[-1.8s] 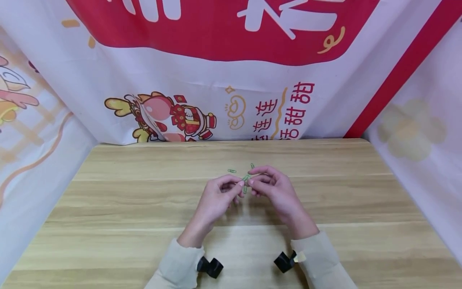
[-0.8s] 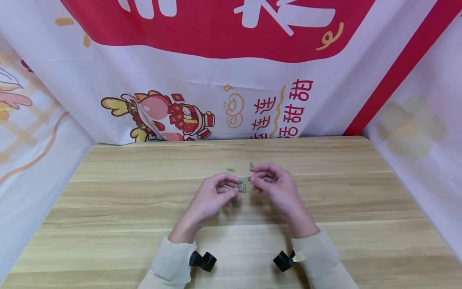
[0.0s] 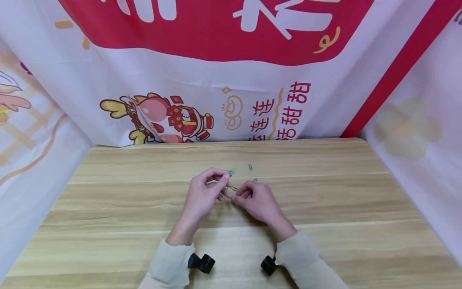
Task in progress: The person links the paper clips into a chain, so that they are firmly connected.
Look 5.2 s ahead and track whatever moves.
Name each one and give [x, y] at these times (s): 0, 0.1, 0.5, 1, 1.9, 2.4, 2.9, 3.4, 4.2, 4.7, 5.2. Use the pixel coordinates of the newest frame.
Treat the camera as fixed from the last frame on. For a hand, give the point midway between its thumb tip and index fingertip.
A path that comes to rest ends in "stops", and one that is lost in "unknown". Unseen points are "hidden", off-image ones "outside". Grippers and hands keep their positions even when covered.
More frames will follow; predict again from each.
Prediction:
green paper clip chain: [224, 187] [223, 187] [222, 187] [224, 188] [227, 187] [227, 187] [227, 187] [227, 188] [229, 188] [230, 190] [239, 179]
green paper clip: hidden hidden [231, 201] [234, 201] [252, 179] [258, 178] [258, 177] [258, 173] [253, 172] stops
left hand: [226, 175] [224, 174] [221, 172] [223, 173] [227, 176] [228, 177] [228, 177] [229, 177] [231, 178] [233, 178] [236, 179]
right hand: [232, 195] [229, 200] [228, 203] [231, 200] [250, 180] [256, 177] [256, 177] [256, 172] [252, 173] stops

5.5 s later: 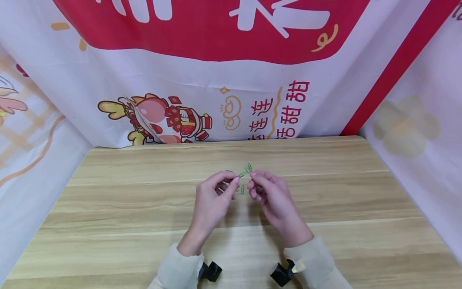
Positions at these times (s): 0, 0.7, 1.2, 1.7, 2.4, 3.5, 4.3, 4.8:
green paper clip chain: [240, 177] [240, 178] [236, 179] [240, 182] [225, 196] [224, 195] [229, 198] [234, 194]
green paper clip: [243, 189] [243, 189] [243, 189] [243, 189] [242, 189] [243, 185] [245, 176] [246, 178]
left hand: [237, 179] [237, 179] [232, 179] [238, 181] [228, 176] [228, 175] [234, 180] [238, 183]
right hand: [248, 174] [246, 175] [246, 176] [246, 176] [241, 185] [240, 181] [244, 173] [244, 174]

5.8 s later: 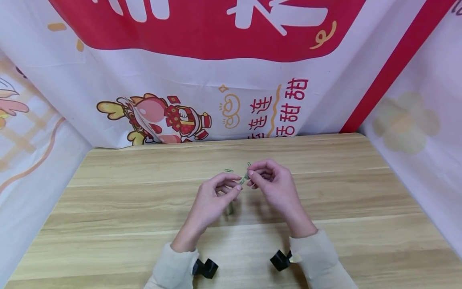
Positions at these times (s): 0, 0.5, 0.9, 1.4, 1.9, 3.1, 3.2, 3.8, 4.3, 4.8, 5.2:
green paper clip chain: [232, 201] [232, 203] [219, 199] [221, 197] [223, 198] [228, 200] stops
green paper clip: [235, 188] [235, 188] [235, 188] [233, 188] [238, 184] [243, 173] stops
left hand: [238, 184] [238, 183] [225, 175] [224, 174] [227, 176] [234, 180] stops
right hand: [246, 170] [241, 172] [235, 184] [233, 189] [237, 185] [244, 175] stops

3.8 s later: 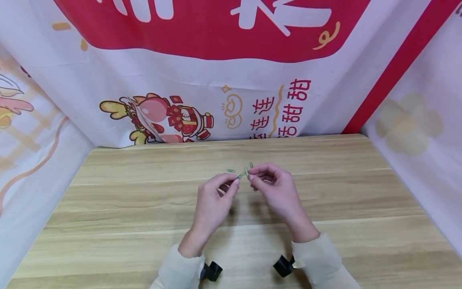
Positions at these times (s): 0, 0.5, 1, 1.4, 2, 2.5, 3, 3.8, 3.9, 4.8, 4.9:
green paper clip chain: [233, 199] [233, 198] [232, 198] [232, 199] [240, 179] [242, 181] [241, 182] [236, 199] [235, 199] [240, 202] [239, 202]
green paper clip: [246, 173] [246, 174] [245, 174] [245, 173] [245, 173] [246, 176] [244, 184] [249, 178] stops

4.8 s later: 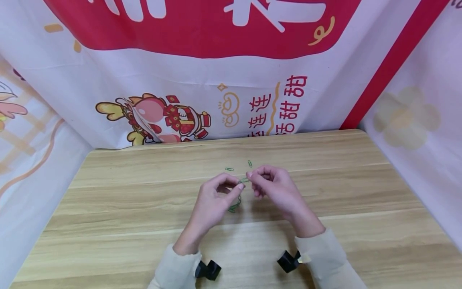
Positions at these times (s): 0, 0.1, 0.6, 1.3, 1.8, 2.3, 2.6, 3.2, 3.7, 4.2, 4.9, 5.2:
green paper clip chain: [238, 201] [237, 201] [231, 204] [222, 201] [222, 202] [221, 202] [221, 202] [223, 202] [226, 202] stops
green paper clip: hidden hidden hidden [254, 177] [253, 177] [255, 178] [255, 176] [250, 168] [245, 171] [243, 172] [240, 175] [240, 176]
left hand: [240, 185] [240, 185] [239, 181] [226, 172] [226, 172] [227, 172] [229, 173] [230, 173] [231, 175] [232, 176] [233, 180] [234, 181]

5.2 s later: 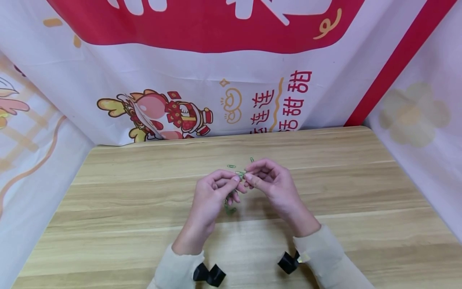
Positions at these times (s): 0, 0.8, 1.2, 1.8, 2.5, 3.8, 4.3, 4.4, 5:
green paper clip chain: [229, 203] [231, 206] [230, 205] [230, 204] [216, 201] [225, 205] stops
left hand: [236, 179] [240, 183] [240, 180] [239, 178] [221, 166] [234, 174] [233, 174] [233, 174] [236, 177]
right hand: [242, 173] [243, 175] [250, 168] [243, 171] [226, 174] [242, 175] [245, 171] [246, 171] [251, 167]

